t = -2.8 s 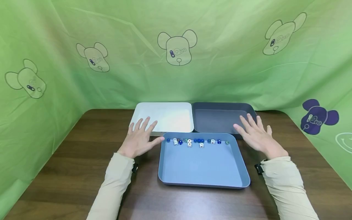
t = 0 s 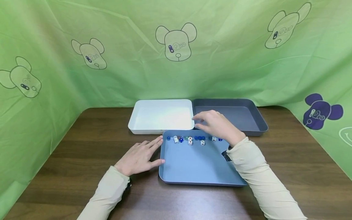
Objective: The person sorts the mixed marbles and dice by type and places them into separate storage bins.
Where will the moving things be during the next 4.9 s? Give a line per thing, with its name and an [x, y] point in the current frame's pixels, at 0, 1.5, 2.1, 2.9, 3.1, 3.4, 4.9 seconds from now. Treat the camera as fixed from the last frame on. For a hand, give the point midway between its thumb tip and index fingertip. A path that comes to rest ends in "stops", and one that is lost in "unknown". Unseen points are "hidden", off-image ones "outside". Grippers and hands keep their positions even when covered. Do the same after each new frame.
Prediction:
white die: [177, 141] [177, 141] [177, 141] [176, 141] [177, 142] [177, 140] [175, 124]
right hand: [203, 122] [186, 133] [184, 139] [185, 144] [187, 144] [185, 142] [182, 126]

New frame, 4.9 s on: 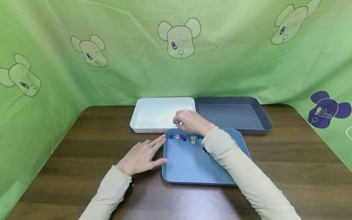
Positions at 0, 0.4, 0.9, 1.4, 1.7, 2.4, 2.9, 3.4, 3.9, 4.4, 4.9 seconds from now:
white die: [178, 123] [179, 117] [179, 111] [179, 108] [178, 106] [177, 112] stops
right hand: [185, 125] [186, 120] [188, 113] [187, 110] [186, 108] [187, 103] [188, 106] [188, 112] [188, 115] [187, 118] [187, 121]

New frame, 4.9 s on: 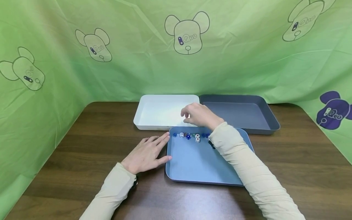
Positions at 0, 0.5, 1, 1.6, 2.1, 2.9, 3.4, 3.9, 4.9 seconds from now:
white die: [181, 134] [181, 134] [181, 134] [181, 134] [181, 137] [180, 135] [180, 127] [182, 124] [182, 118]
right hand: [192, 119] [191, 123] [190, 130] [189, 135] [188, 137] [189, 136] [189, 128] [191, 126] [190, 120]

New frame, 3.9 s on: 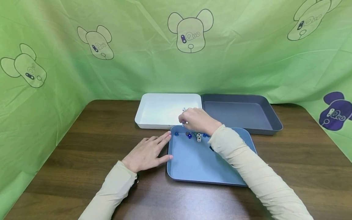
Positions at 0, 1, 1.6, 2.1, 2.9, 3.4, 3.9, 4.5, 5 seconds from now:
white die: [184, 123] [184, 117] [183, 108] [179, 104] [182, 102] [185, 107] [188, 113] stops
right hand: [193, 125] [191, 119] [191, 110] [187, 106] [190, 103] [194, 103] [195, 103] [195, 103] [194, 107]

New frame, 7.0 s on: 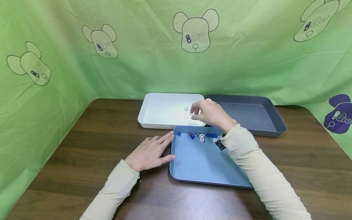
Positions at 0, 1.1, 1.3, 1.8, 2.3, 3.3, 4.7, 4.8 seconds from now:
blue die: [193, 136] [193, 136] [193, 136] [193, 136] [193, 138] [192, 137] [192, 122] [192, 121]
right hand: [201, 116] [201, 127] [201, 129] [201, 132] [201, 135] [201, 138] [203, 123] [202, 122]

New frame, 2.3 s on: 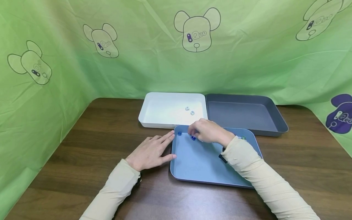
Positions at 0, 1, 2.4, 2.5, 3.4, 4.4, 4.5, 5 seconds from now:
blue die: [194, 138] [193, 136] [193, 122] [193, 120] [191, 109] hidden hidden hidden
right hand: [202, 135] [202, 137] [204, 123] [203, 122] [200, 110] [198, 100] stops

